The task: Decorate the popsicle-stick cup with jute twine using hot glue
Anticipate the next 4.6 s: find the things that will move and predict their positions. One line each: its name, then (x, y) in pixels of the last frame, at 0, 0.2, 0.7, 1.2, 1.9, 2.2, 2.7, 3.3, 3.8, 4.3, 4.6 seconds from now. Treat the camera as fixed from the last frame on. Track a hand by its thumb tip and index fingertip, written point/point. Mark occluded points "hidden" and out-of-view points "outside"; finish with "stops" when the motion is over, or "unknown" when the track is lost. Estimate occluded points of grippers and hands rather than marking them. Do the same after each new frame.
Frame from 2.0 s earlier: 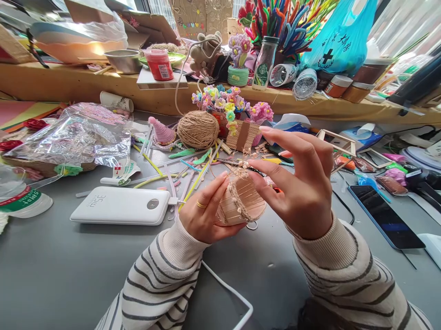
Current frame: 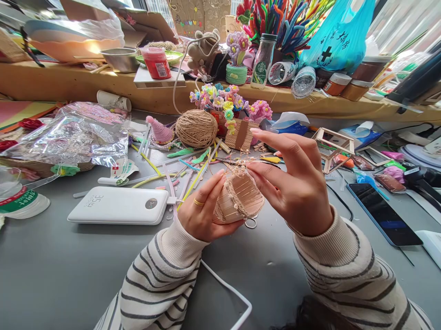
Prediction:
right hand: (257, 168)/(245, 167) (257, 168)/(245, 167) (255, 171)/(245, 171) (257, 172)/(245, 167) (254, 174)/(249, 167) (255, 173)/(251, 171) (256, 173)/(252, 173) (257, 173)/(248, 166) (257, 173)/(248, 170) (259, 173)/(245, 168) (263, 169)/(254, 163)

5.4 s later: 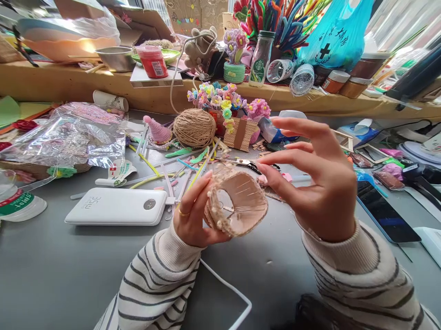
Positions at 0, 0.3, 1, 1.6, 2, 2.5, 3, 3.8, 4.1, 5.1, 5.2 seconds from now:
popsicle-stick cup with jute twine trim: (236, 200) (234, 213) (235, 188) (245, 177) (238, 184) (241, 190) (241, 186) (247, 198) (234, 180) (227, 174) (232, 179)
left hand: (235, 221)/(217, 185) (220, 214)/(212, 198) (204, 195)/(188, 160) (209, 172)/(208, 162) (199, 173)/(205, 158) (230, 210)/(219, 157) (231, 204)/(218, 154) (233, 202)/(241, 187) (211, 180)/(225, 171) (219, 185)/(229, 172) (226, 193)/(236, 177)
right hand: (267, 167)/(260, 166) (267, 183)/(257, 185) (255, 179)/(243, 177) (250, 188)/(247, 181) (245, 189)/(239, 183) unknown

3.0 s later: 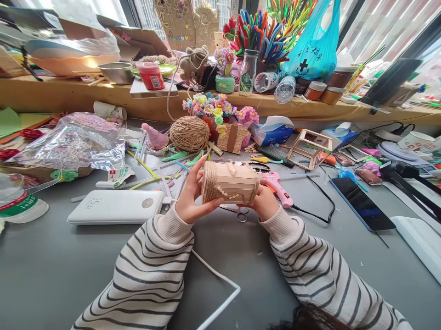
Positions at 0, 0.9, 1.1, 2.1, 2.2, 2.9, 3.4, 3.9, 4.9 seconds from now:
popsicle-stick cup with jute twine trim: (231, 183) (236, 194) (225, 179) (218, 172) (223, 178) (244, 202) (244, 201) (239, 195) (243, 200)
left hand: (222, 199)/(209, 155) (223, 196)/(232, 185) (204, 178)/(217, 171) (210, 182)/(220, 171) (216, 189)/(227, 176) (234, 215)/(250, 195) (235, 214)/(250, 195) (233, 211)/(240, 190) (238, 216)/(240, 191)
right hand: (235, 191)/(233, 188) (252, 181)/(251, 183) (269, 168)/(269, 170) (258, 179)/(257, 172) (259, 178)/(257, 173) (257, 193)/(251, 181) (263, 189)/(258, 175) (255, 193)/(253, 193) (257, 190)/(253, 188)

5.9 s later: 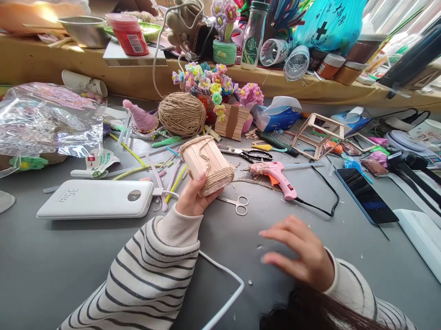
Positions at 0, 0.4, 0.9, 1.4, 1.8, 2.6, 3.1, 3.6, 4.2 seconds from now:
small white bead: (250, 282) (250, 282) (250, 258) (255, 219) (258, 198) (258, 198) (258, 199) stops
right hand: (262, 259)/(258, 237) (246, 289)/(245, 261) (264, 228)/(262, 219) (269, 203)/(269, 202) (270, 202)/(265, 198) (265, 199)/(259, 196) (263, 204)/(260, 199) stops

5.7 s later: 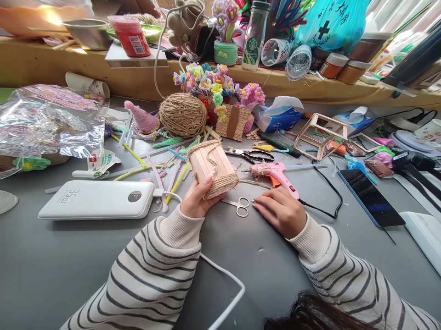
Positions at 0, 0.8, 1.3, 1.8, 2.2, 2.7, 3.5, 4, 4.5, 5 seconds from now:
popsicle-stick cup with jute twine trim: (213, 169) (213, 168) (213, 169) (213, 169) (213, 169) (214, 171) (207, 174) (203, 175) (200, 174) (197, 173)
small white bead: (252, 203) (251, 199) (251, 199) (251, 200) (251, 200) (254, 198) (219, 165) (212, 174) (208, 175) hidden
left hand: (213, 175)/(213, 167) (213, 176)/(214, 167) (213, 175)/(213, 167) (213, 175)/(213, 167) (214, 175)/(213, 167) (219, 180)/(215, 168) (216, 186)/(208, 168) (226, 192)/(209, 170) (221, 191)/(204, 171) (216, 188)/(204, 168)
right hand: (257, 205)/(255, 200) (258, 202)/(252, 198) (256, 203)/(252, 198) (256, 202)/(251, 200) (257, 203)/(253, 200) (260, 200)/(255, 198) (229, 170)/(221, 167) (221, 182)/(214, 177) (219, 187)/(209, 177) (216, 191)/(205, 177)

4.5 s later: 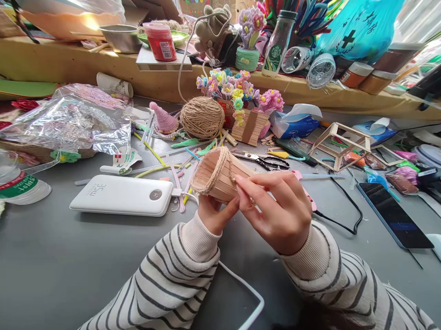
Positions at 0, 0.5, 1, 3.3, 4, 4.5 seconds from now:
popsicle-stick cup with jute twine trim: (222, 177) (221, 176) (221, 176) (245, 191) (233, 181) (233, 182)
left hand: (243, 195)/(224, 174) (240, 193)/(227, 171) (240, 195)/(229, 171) (240, 197)/(237, 171) (252, 199)/(225, 167) (252, 200)/(226, 169)
right hand: (244, 192)/(236, 181) (242, 196)/(233, 182) (242, 195)/(235, 179) (276, 204)/(280, 183) (263, 185)/(256, 183) (261, 185)/(255, 184)

